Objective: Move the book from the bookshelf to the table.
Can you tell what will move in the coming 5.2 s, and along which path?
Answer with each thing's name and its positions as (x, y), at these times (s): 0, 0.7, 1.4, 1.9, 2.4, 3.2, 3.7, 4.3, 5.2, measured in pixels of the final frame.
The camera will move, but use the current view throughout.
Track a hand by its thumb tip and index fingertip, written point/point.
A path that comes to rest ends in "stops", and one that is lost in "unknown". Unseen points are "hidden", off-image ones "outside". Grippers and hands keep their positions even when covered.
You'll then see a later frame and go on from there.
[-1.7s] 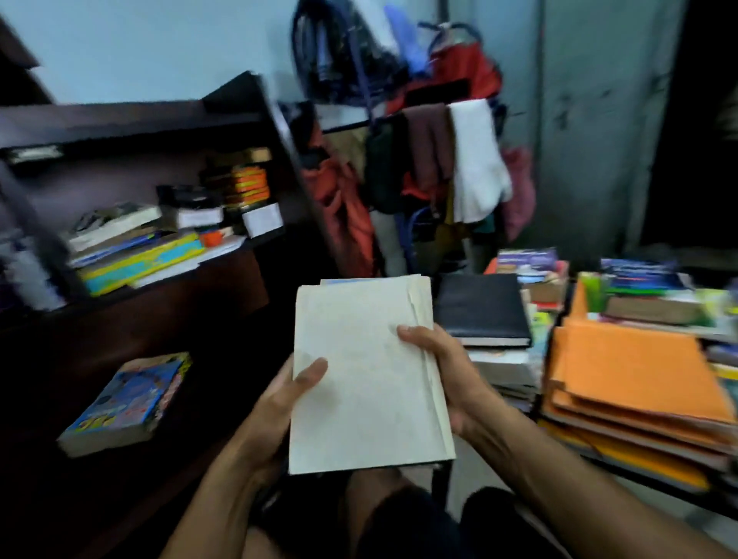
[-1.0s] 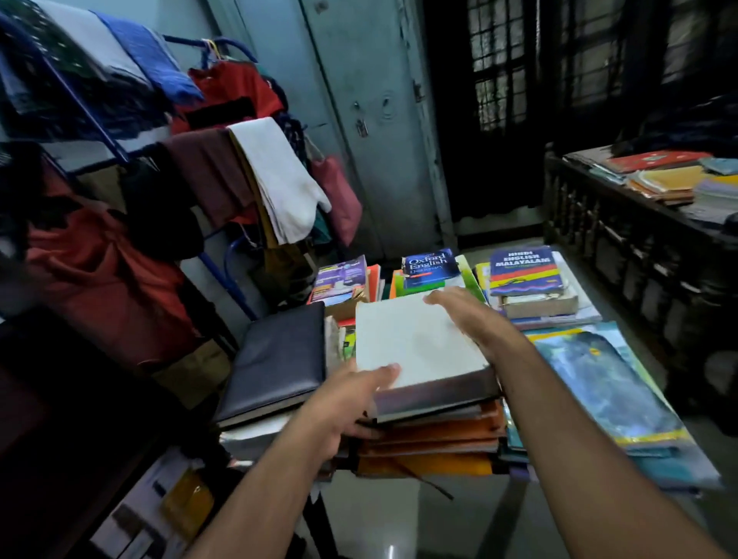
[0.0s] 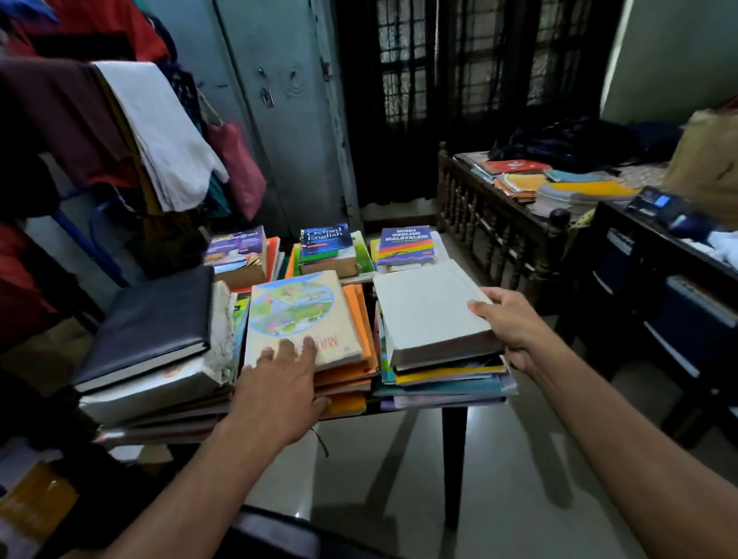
thick white book: (434, 309) hidden hidden hidden (450, 352) stops
blue PSC guide book: hidden hidden outside outside outside (406, 291) (419, 291) stops
left hand: (331, 392)/(308, 329) outside outside outside outside (363, 343)/(386, 290) (317, 337)/(310, 294) unknown
right hand: (467, 307)/(464, 297) outside outside outside outside (432, 299)/(426, 296) (335, 305)/(340, 285) unknown

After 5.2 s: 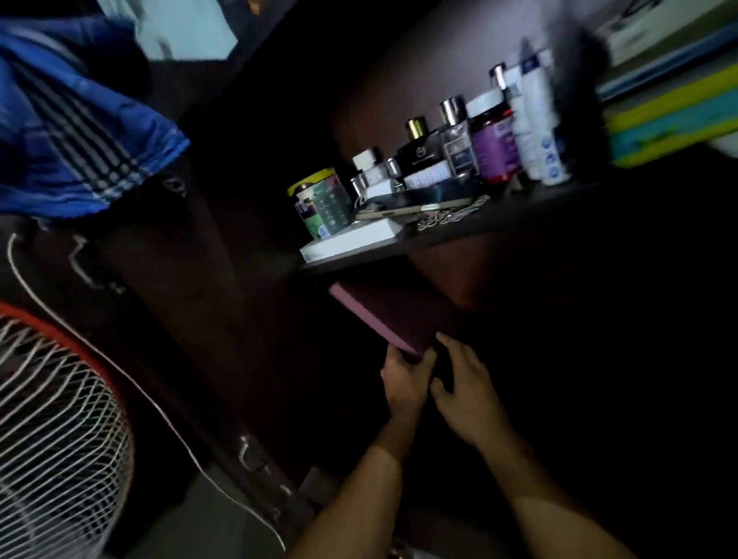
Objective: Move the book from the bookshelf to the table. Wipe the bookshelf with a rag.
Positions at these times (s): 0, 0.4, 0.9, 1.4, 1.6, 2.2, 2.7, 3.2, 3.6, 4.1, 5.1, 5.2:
maroon hardcover book: (392, 311) (429, 389) hidden hidden hidden hidden hidden hidden hidden hidden hidden hidden
blue striped rag: (75, 127) (75, 127) (75, 127) (75, 127) (75, 127) (75, 127) (75, 127) (75, 127) (68, 112) outside hidden hidden
left hand: (430, 353)/(418, 343) (427, 413)/(435, 402) unknown
right hand: (433, 380)/(438, 330) (511, 401)/(517, 376) unknown

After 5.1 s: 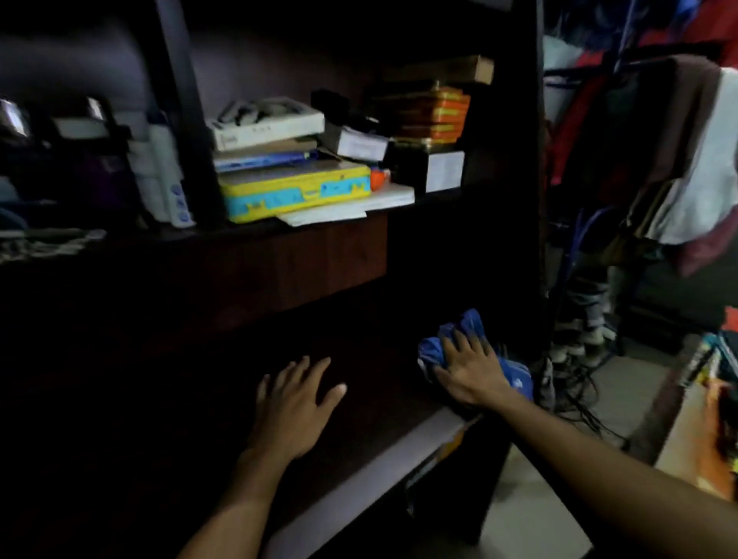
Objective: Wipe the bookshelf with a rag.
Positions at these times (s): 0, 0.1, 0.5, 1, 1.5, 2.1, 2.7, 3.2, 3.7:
blue striped rag: (473, 357) (470, 359) (454, 348) (375, 349) (391, 330) (376, 306) (307, 324) (447, 325) (359, 410)
left hand: (335, 380)/(321, 357) (336, 382)/(324, 360) (338, 374)/(323, 367) (318, 338)/(318, 342) (314, 341)/(310, 340) (280, 343)/(269, 335) (271, 333)/(266, 330) (280, 347)/(274, 346) (290, 415)/(289, 379)
right hand: (429, 362)/(440, 330) (422, 356)/(441, 326) (428, 360)/(443, 342) (344, 363)/(361, 329) (369, 342)/(377, 315) (360, 312)/(368, 298) (274, 339)/(291, 311) (428, 338)/(436, 312) (307, 433)/(324, 379)

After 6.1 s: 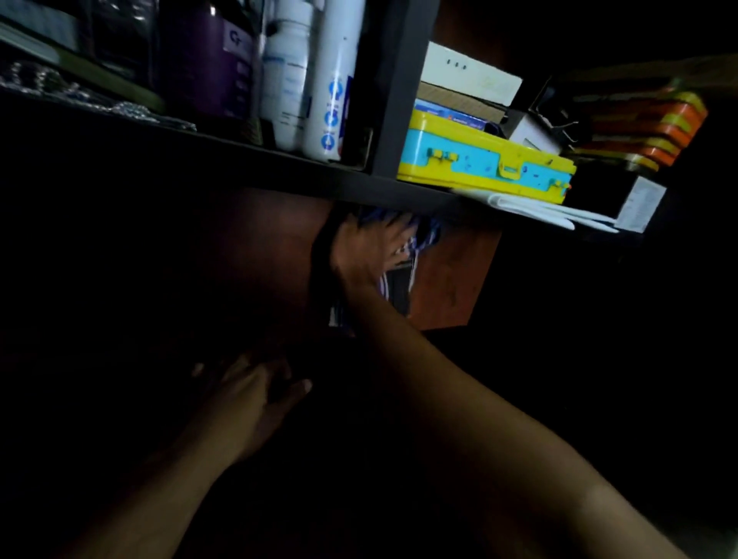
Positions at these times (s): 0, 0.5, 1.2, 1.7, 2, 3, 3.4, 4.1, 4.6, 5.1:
blue striped rag: (392, 263) (354, 262) (379, 307) (419, 348) (310, 458) (172, 388) outside outside outside hidden
left hand: (310, 377)/(290, 372) (261, 392)/(275, 384) (265, 387)/(279, 381) (263, 363)/(273, 337) (305, 512)/(303, 485) outside outside unknown
right hand: (366, 222)/(401, 221) (289, 235)/(335, 217) (367, 319)/(371, 301) (364, 359)/(366, 364) outside/(207, 473) (88, 459)/(142, 377) outside outside outside unknown

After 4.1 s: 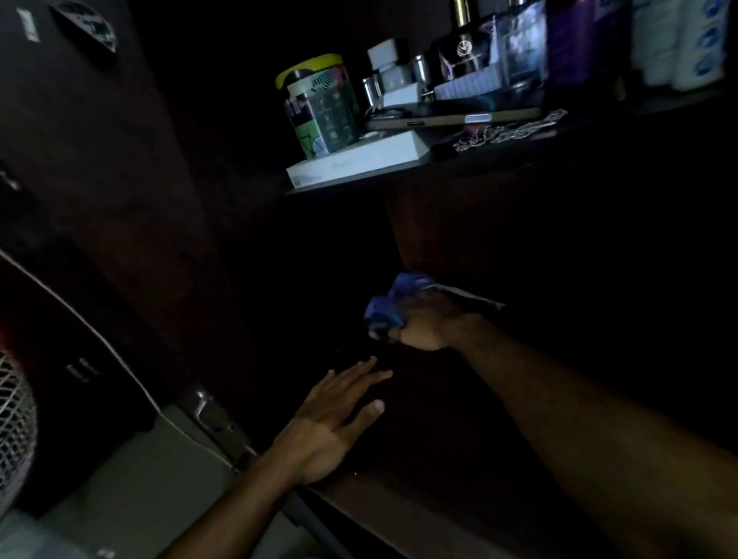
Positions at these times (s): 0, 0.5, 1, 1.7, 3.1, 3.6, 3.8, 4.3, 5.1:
blue striped rag: (404, 303) (397, 286) (321, 405) (376, 444) hidden (401, 308) (385, 321) (342, 364) outside
left hand: (381, 401)/(393, 371) (311, 399)/(329, 402) (260, 456)/(278, 442) (260, 454)/(275, 437) (438, 396)/(444, 343) (429, 384)/(426, 337) (401, 355)/(374, 305) (307, 166)/(305, 178) outside
right hand: (385, 333)/(396, 321) (374, 307)/(389, 292) (274, 473)/(293, 428) (346, 512)/(349, 442) unknown

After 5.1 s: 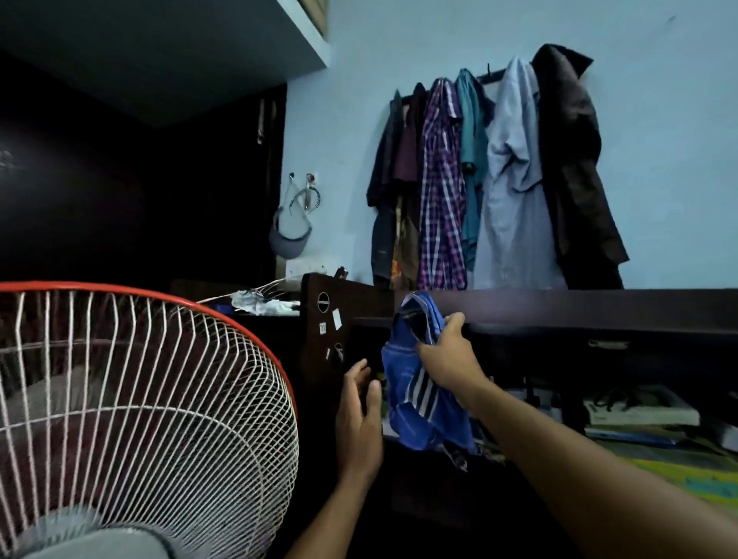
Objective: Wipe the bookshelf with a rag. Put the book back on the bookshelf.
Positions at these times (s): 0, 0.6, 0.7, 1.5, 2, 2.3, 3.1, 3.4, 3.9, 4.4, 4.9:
blue striped rag: (421, 378) (338, 295) (335, 294) (326, 282) (343, 294) hidden hidden hidden hidden hidden hidden
left hand: (376, 378)/(372, 359) (355, 338)/(330, 309) (356, 334)/(328, 307) (365, 306)/(335, 282) (513, 345)/(465, 312) outside unknown
right hand: (421, 343)/(436, 331) (312, 262)/(320, 267) (317, 251)/(317, 265) (337, 283)/(342, 254) (499, 332)/(506, 322) outside unknown

